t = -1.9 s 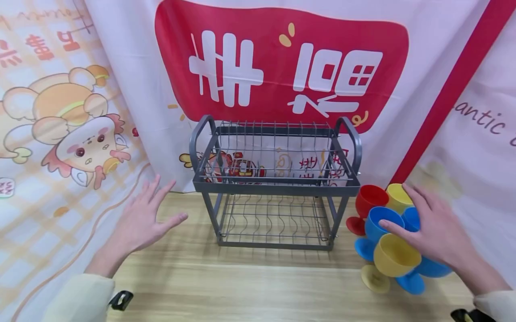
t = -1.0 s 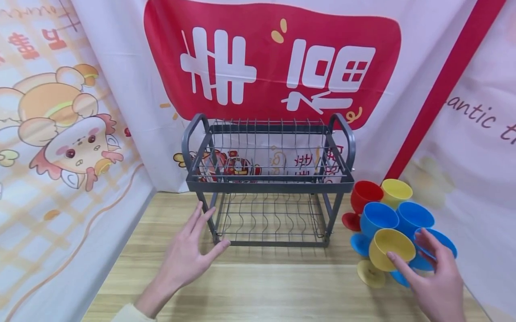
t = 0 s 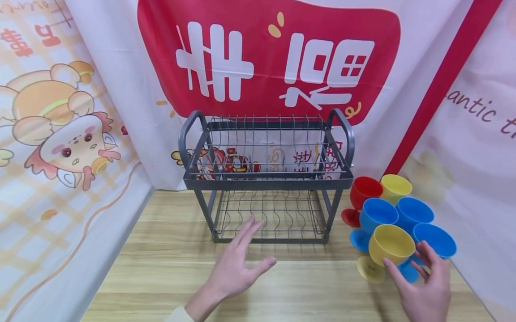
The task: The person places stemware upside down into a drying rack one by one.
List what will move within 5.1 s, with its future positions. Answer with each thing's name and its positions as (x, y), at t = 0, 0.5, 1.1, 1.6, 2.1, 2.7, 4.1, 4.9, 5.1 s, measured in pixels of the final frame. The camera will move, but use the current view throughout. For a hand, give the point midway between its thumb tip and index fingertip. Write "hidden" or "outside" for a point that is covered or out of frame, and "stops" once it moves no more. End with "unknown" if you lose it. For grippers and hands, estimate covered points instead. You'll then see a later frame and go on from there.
yellow plastic goblet: (388, 250) (388, 250) (387, 250) (375, 250) (337, 251) (312, 257) (312, 248) (319, 249) (320, 250)
left hand: (266, 237) (297, 248) (320, 253) (315, 251) (305, 250) (296, 251) (285, 245) (289, 249) (291, 251)
right hand: (402, 247) (393, 250) (382, 246) (370, 248) (334, 249) (310, 259) (322, 250) (318, 244) (316, 246)

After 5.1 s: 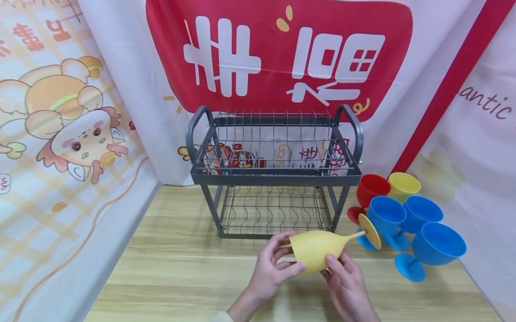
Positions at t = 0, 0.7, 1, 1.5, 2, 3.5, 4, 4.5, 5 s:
yellow plastic goblet: (326, 248) (328, 250) (331, 249) (345, 246) (366, 228) (324, 107) (320, 113) (316, 123) (315, 125)
left hand: (296, 247) (299, 250) (294, 246) (232, 212) (184, 173) (197, 153) stops
right hand: (322, 243) (325, 247) (327, 246) (341, 239) (360, 221) (319, 107) (314, 112) (311, 121) (311, 124)

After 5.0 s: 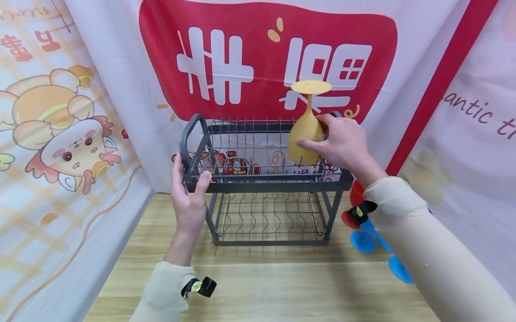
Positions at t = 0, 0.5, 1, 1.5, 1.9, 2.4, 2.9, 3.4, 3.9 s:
blue plastic goblet: (401, 269) (401, 269) (401, 269) (401, 269) (401, 269) (401, 269) (401, 269) (401, 269) (425, 257)
right hand: (304, 130) (302, 132) (304, 124) (341, 134) (382, 162) (420, 188) (431, 209) (431, 229) (429, 246)

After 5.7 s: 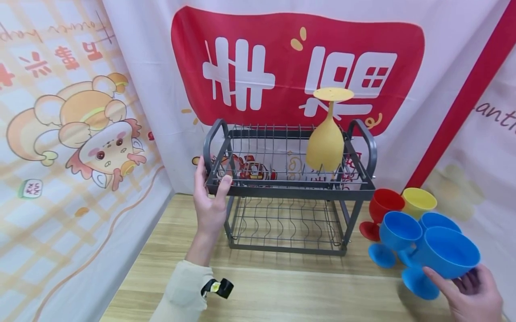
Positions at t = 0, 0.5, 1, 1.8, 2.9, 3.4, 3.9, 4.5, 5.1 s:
blue plastic goblet: (442, 258) (417, 250) (372, 253) (331, 254) (306, 265) (310, 264) (318, 253) (326, 257) (331, 263)
left hand: (212, 165) (212, 165) (210, 170) (253, 227) (297, 255) (297, 255) (291, 249) (297, 255) (302, 262)
right hand: (443, 256) (414, 245) (368, 251) (328, 251) (301, 268) (309, 269) (326, 260) (330, 255) (328, 260)

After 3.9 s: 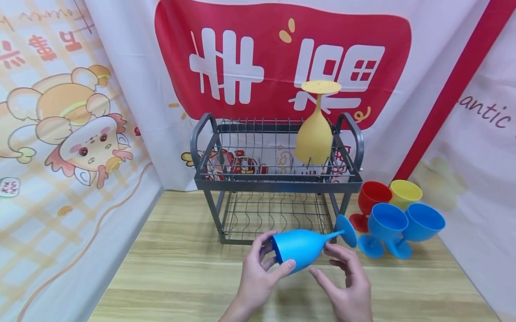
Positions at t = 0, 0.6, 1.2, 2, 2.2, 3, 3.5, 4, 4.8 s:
blue plastic goblet: (306, 247) (315, 250) (320, 256) (328, 258) (334, 252) (362, 223) (377, 203) (357, 176) (300, 141)
left hand: (281, 243) (287, 249) (292, 255) (295, 259) (275, 243) (191, 184) (197, 164) stops
right hand: (315, 253) (320, 248) (318, 253) (325, 254) (333, 248) (359, 219) (375, 199) (356, 173) (299, 139)

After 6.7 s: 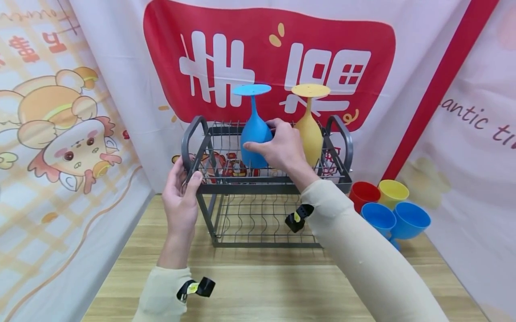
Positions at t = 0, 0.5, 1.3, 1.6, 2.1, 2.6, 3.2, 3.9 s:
right hand: (253, 133) (255, 134) (261, 130) (280, 137) (348, 143) (388, 166) (388, 195) (383, 209)

